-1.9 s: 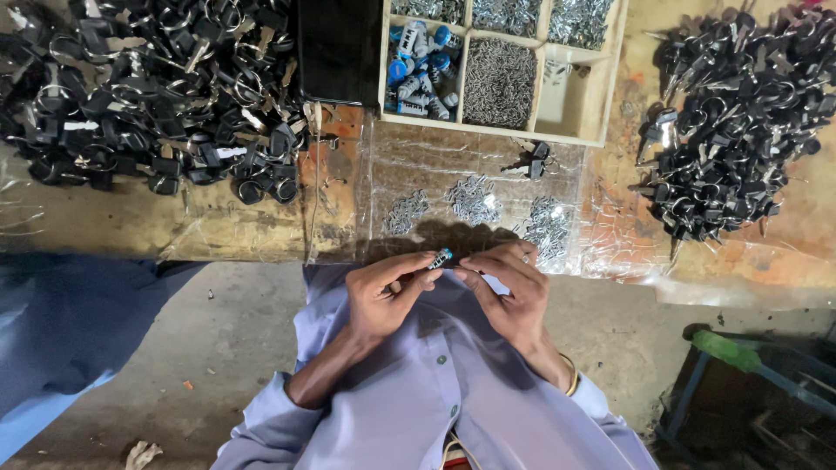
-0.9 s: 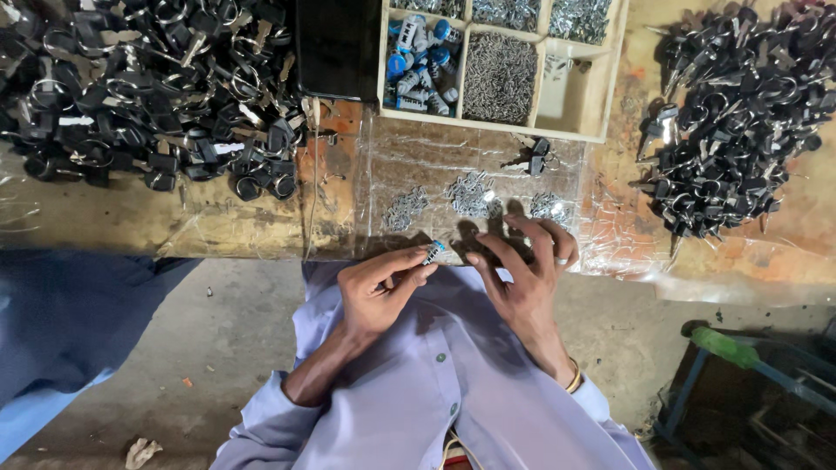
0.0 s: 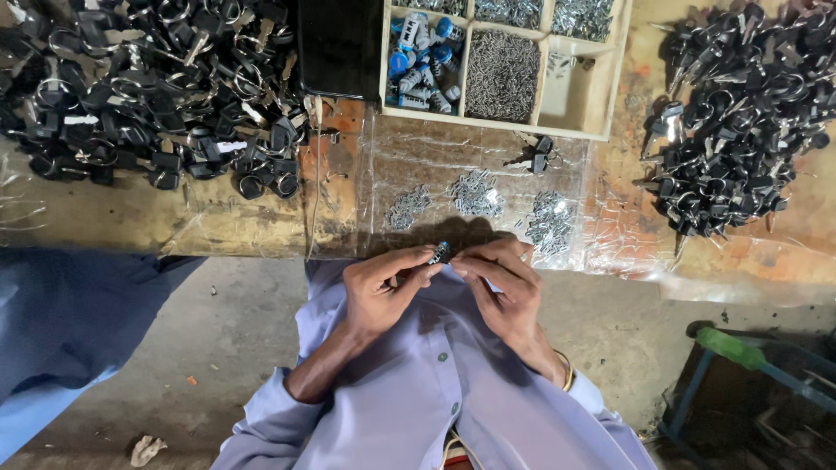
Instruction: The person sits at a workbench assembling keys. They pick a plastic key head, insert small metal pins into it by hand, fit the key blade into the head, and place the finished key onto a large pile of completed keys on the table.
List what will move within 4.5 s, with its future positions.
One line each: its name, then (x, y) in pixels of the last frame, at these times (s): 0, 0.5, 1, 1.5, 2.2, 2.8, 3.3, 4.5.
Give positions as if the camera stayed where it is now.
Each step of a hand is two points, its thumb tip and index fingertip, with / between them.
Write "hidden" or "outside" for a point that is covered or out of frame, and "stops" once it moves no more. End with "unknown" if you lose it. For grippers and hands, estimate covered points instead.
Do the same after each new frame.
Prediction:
blue-capped metal lock cylinder: (439, 253) (446, 262) (441, 254) (442, 252) (444, 259) (422, 248) (427, 249) (414, 248)
left hand: (431, 269)/(428, 249) (428, 276)/(433, 263) (431, 270)/(430, 251) (430, 268)/(430, 249) (428, 271)/(431, 256) (411, 261)/(408, 243) (415, 263)/(414, 248) (402, 261)/(402, 246)
right hand: (453, 262)/(453, 252) (467, 275)/(457, 258) (493, 268)/(498, 257) (475, 287)/(477, 279) (456, 275)/(455, 260) (483, 274)/(524, 234) (484, 285)/(484, 275) (441, 251)/(454, 206)

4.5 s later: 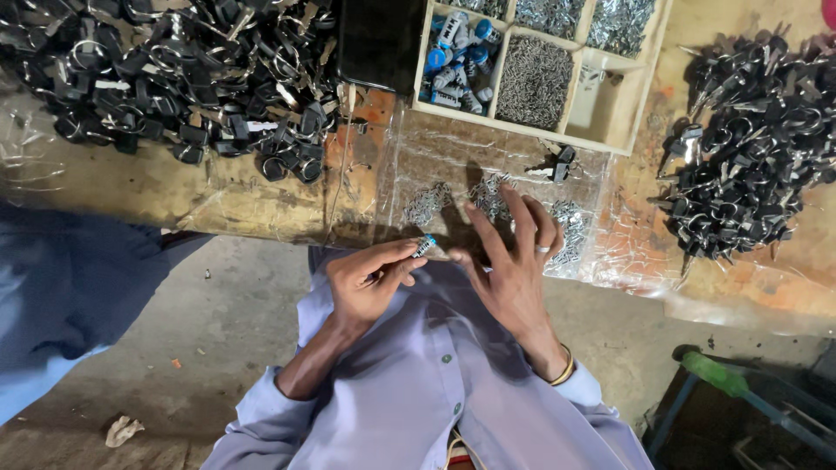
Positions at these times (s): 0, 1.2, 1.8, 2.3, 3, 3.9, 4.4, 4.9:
blue-capped metal lock cylinder: (423, 247) (429, 247) (437, 249) (444, 253) (457, 267) (453, 254) (454, 265) hidden
pair of black-headed keys on a ring: (558, 164) (558, 164) (558, 164) (558, 164) (569, 169) (518, 250) (502, 261) hidden
pair of black-headed keys on a ring: (683, 141) (683, 141) (683, 141) (683, 141) (683, 141) (683, 141) (683, 141) (671, 157)
left hand: (410, 259)/(412, 243) (417, 261)/(416, 247) (426, 263)/(426, 246) (434, 268)/(434, 256) (447, 267)/(456, 256) (449, 259)/(452, 243) (451, 266)/(448, 250) (461, 257)/(457, 238)
right hand: (451, 251)/(468, 208) (451, 274)/(463, 248) (468, 264)/(469, 253) (449, 270)/(461, 248) (560, 181)/(578, 159) (492, 258)/(497, 240) (463, 270)/(464, 252) outside

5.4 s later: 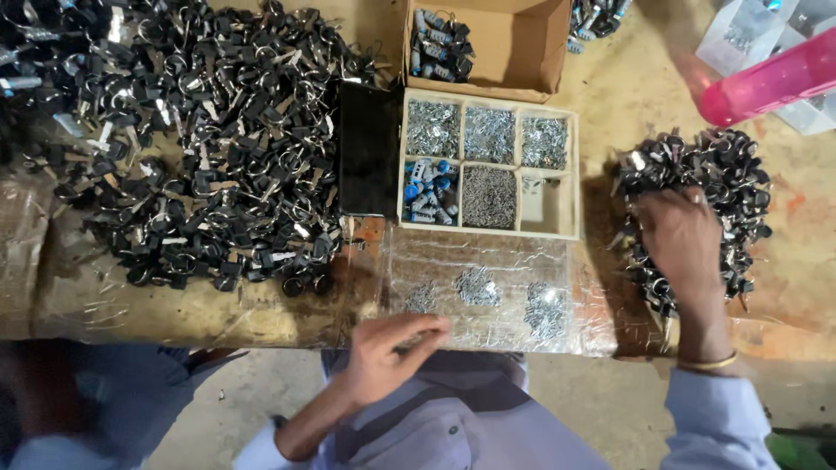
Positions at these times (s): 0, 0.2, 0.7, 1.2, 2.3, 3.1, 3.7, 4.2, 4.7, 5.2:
blue-capped metal lock cylinder: hidden hidden hidden (455, 180) (478, 198) (479, 203) (475, 207) (474, 210) (479, 199) (472, 208)
pair of black-headed keys on a ring: (623, 240) (623, 243) (634, 266) (535, 244) (528, 258) stops
left hand: (441, 338)/(441, 324) (435, 281)/(433, 267) (423, 176)/(415, 153) (459, 187)/(464, 173) (471, 210)/(472, 188) (468, 214)/(472, 196) stops
right hand: (630, 208)/(634, 198) (618, 237)/(624, 227) (634, 262)/(636, 250) (558, 258)/(553, 245) (497, 199)/(497, 187) (499, 196)/(504, 191) (490, 208)/(485, 196) (487, 210)/(481, 199) (498, 206)/(500, 195) (486, 207)/(482, 196)

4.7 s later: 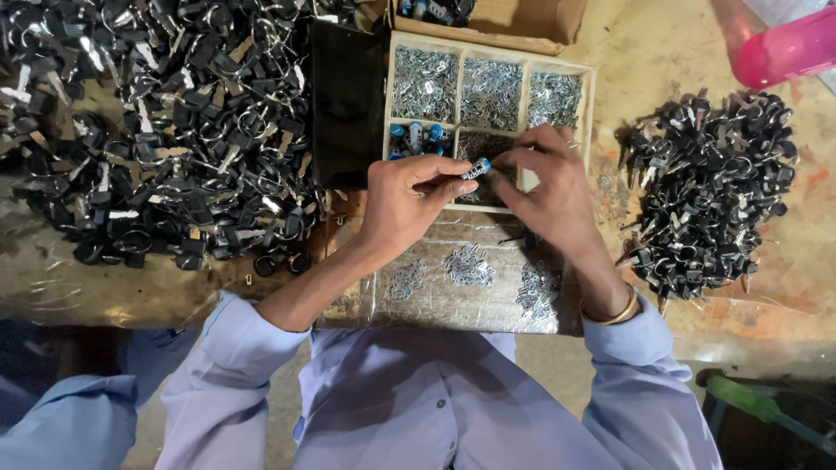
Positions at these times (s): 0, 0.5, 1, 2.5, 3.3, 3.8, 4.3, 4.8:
right hand: (497, 176)/(500, 164) (483, 179)/(480, 167) (497, 161)/(500, 144) (494, 172)/(494, 159) (489, 174)/(486, 160) (489, 176)/(484, 162) (492, 175)/(486, 163) (483, 175)/(480, 159)

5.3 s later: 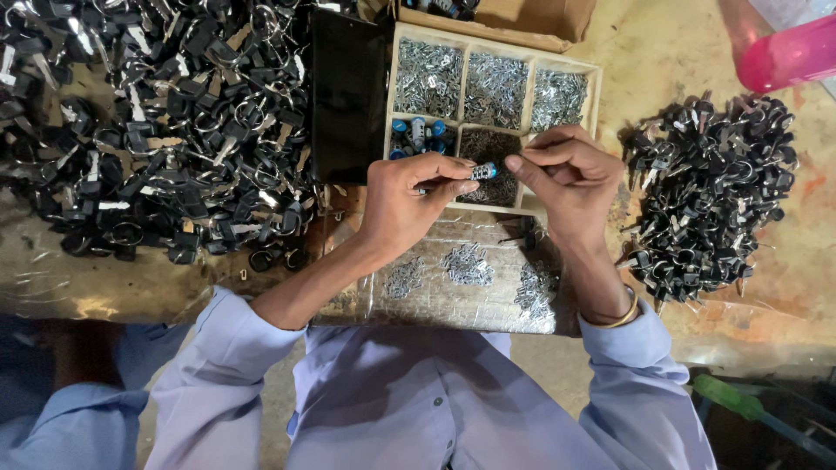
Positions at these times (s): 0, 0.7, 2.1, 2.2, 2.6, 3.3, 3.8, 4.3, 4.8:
blue-capped metal lock cylinder: (483, 171) (478, 175) (398, 311) (410, 317) (433, 315) stops
left hand: (464, 183)/(466, 172) (464, 185)/(466, 172) (390, 324)/(383, 306) (401, 330)/(396, 312) (427, 328)/(422, 310) (414, 324)/(411, 311) stops
right hand: (513, 161)/(525, 153) (496, 179)/(480, 163) (449, 332)/(442, 325) (451, 343)/(446, 338) (463, 320)/(466, 312) (457, 306)/(456, 279) (450, 330)/(448, 318) (453, 333)/(460, 315) (457, 336)/(458, 330)

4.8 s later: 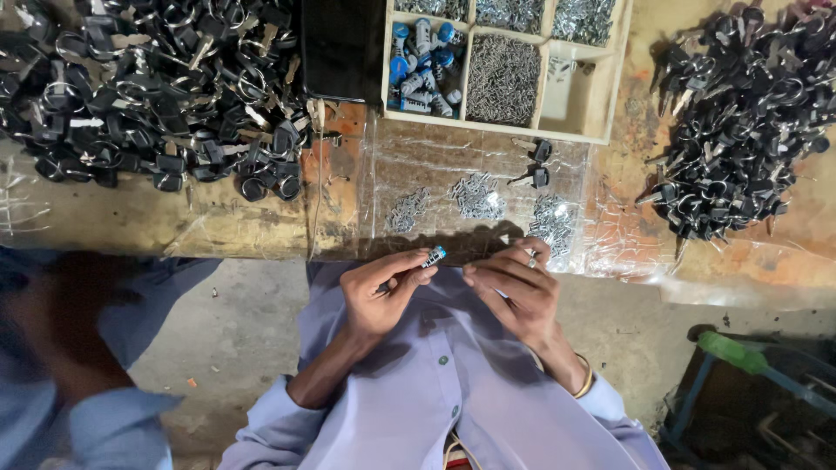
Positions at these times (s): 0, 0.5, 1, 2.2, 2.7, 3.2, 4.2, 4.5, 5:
right hand: (465, 280)/(467, 273) (448, 269)/(460, 251) (452, 281)/(455, 250) (464, 263)/(484, 235) (476, 261)/(476, 253) (452, 268)/(459, 258) (484, 288)/(480, 281) (463, 277)/(465, 268) (449, 275)/(455, 263)

